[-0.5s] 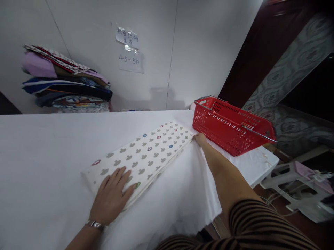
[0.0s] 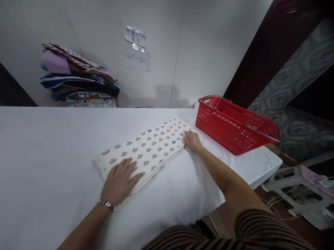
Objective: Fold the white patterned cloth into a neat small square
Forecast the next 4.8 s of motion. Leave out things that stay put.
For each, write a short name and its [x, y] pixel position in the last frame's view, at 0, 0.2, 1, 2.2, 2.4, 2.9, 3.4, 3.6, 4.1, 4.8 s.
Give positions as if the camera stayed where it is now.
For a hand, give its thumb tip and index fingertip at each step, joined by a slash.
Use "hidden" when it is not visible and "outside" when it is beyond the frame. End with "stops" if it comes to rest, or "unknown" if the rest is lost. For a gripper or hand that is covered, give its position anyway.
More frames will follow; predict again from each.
left hand: [139, 175]/[136, 163] [139, 175]/[136, 163] [151, 175]/[150, 172] [148, 170]/[148, 175] [149, 171]/[149, 175] [155, 169]/[154, 170] [153, 167]/[153, 169] [155, 169]/[154, 169] [156, 170]/[154, 172] [158, 173]/[157, 170]
right hand: [186, 138]/[186, 133] [184, 140]/[185, 135] [173, 155]/[167, 155] [164, 164]/[161, 161] stops

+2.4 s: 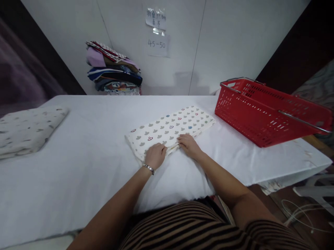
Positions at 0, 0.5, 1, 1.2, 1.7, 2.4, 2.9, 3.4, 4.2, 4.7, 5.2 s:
left hand: [166, 148]/[165, 152] [171, 148]/[170, 149] [169, 146]/[169, 147] [171, 147]/[170, 148] [172, 149]/[170, 150] [173, 151]/[172, 149] [173, 150]/[172, 150] [171, 145]/[170, 149] [170, 143]/[169, 149] [172, 146]/[170, 149] [173, 149]/[173, 147]
right hand: [179, 144]/[176, 143] [180, 143]/[177, 143] [178, 144]/[175, 143] [178, 144]/[175, 143] [179, 144]/[176, 144] [179, 145]/[175, 144] [190, 137]/[186, 135] [189, 137]/[186, 136] [183, 141]/[181, 139] stops

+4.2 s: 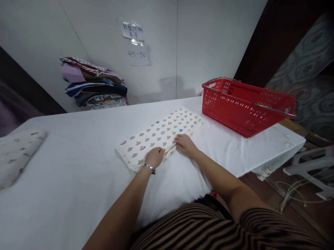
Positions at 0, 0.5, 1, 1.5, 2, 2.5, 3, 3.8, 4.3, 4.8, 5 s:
left hand: [164, 149]/[164, 155] [166, 152]/[165, 155] [167, 155]/[167, 152] [165, 158]/[171, 150] [163, 159]/[171, 150] [163, 159]/[171, 151] [162, 160]/[171, 151] [162, 160]/[171, 151] [166, 158]/[171, 151] [160, 157]/[161, 151] [155, 160]/[156, 153]
right hand: [176, 145]/[173, 143] [177, 144]/[175, 144] [177, 145]/[175, 145] [178, 144]/[175, 143] [196, 132]/[190, 128] [204, 123]/[201, 122] [200, 120]/[200, 123] [199, 119]/[199, 120] [199, 120]/[201, 122] stops

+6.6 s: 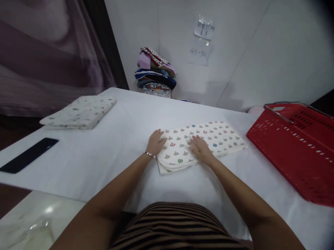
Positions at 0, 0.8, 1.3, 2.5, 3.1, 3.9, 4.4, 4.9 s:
left hand: [165, 139]/[164, 133] [162, 169]/[163, 170] [163, 169]/[164, 170] [164, 166]/[166, 166] [164, 168]/[166, 167] [165, 167]/[167, 167] [166, 169]/[167, 169] [165, 170]/[167, 169]
right hand: [191, 147]/[189, 140] [171, 169]/[169, 168] [172, 166]/[170, 169] [172, 168]/[170, 170] [171, 167]/[170, 169] [171, 168]/[169, 168] [171, 166]/[170, 166] [171, 171]/[168, 168]

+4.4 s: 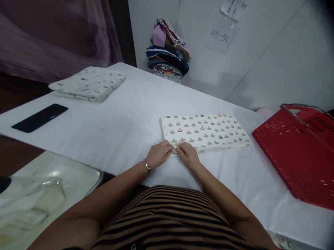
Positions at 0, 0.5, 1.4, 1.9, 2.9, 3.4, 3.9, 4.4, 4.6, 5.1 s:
white cloth with grey and colored motifs: [203, 133] [202, 133] [203, 132] [201, 131] [199, 131] [198, 131] [200, 130] [202, 130] [202, 130] [195, 130]
right hand: [178, 149]/[176, 149] [177, 153]/[174, 150] [175, 153]/[173, 148] [174, 153]/[172, 148] [219, 133]/[214, 133] [196, 121]/[197, 116] [177, 126]/[178, 118] [164, 131]/[164, 120] [158, 131]/[159, 120] [195, 122]/[197, 115]

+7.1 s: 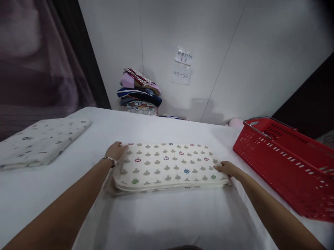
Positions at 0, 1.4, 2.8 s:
white cloth with grey and colored motifs: [170, 167] [174, 167] [176, 169]
left hand: [127, 146]/[122, 143] [113, 176]/[113, 169] [125, 190]/[129, 188]
right hand: [214, 165]/[217, 167] [197, 174]/[194, 168] [139, 190]/[139, 189]

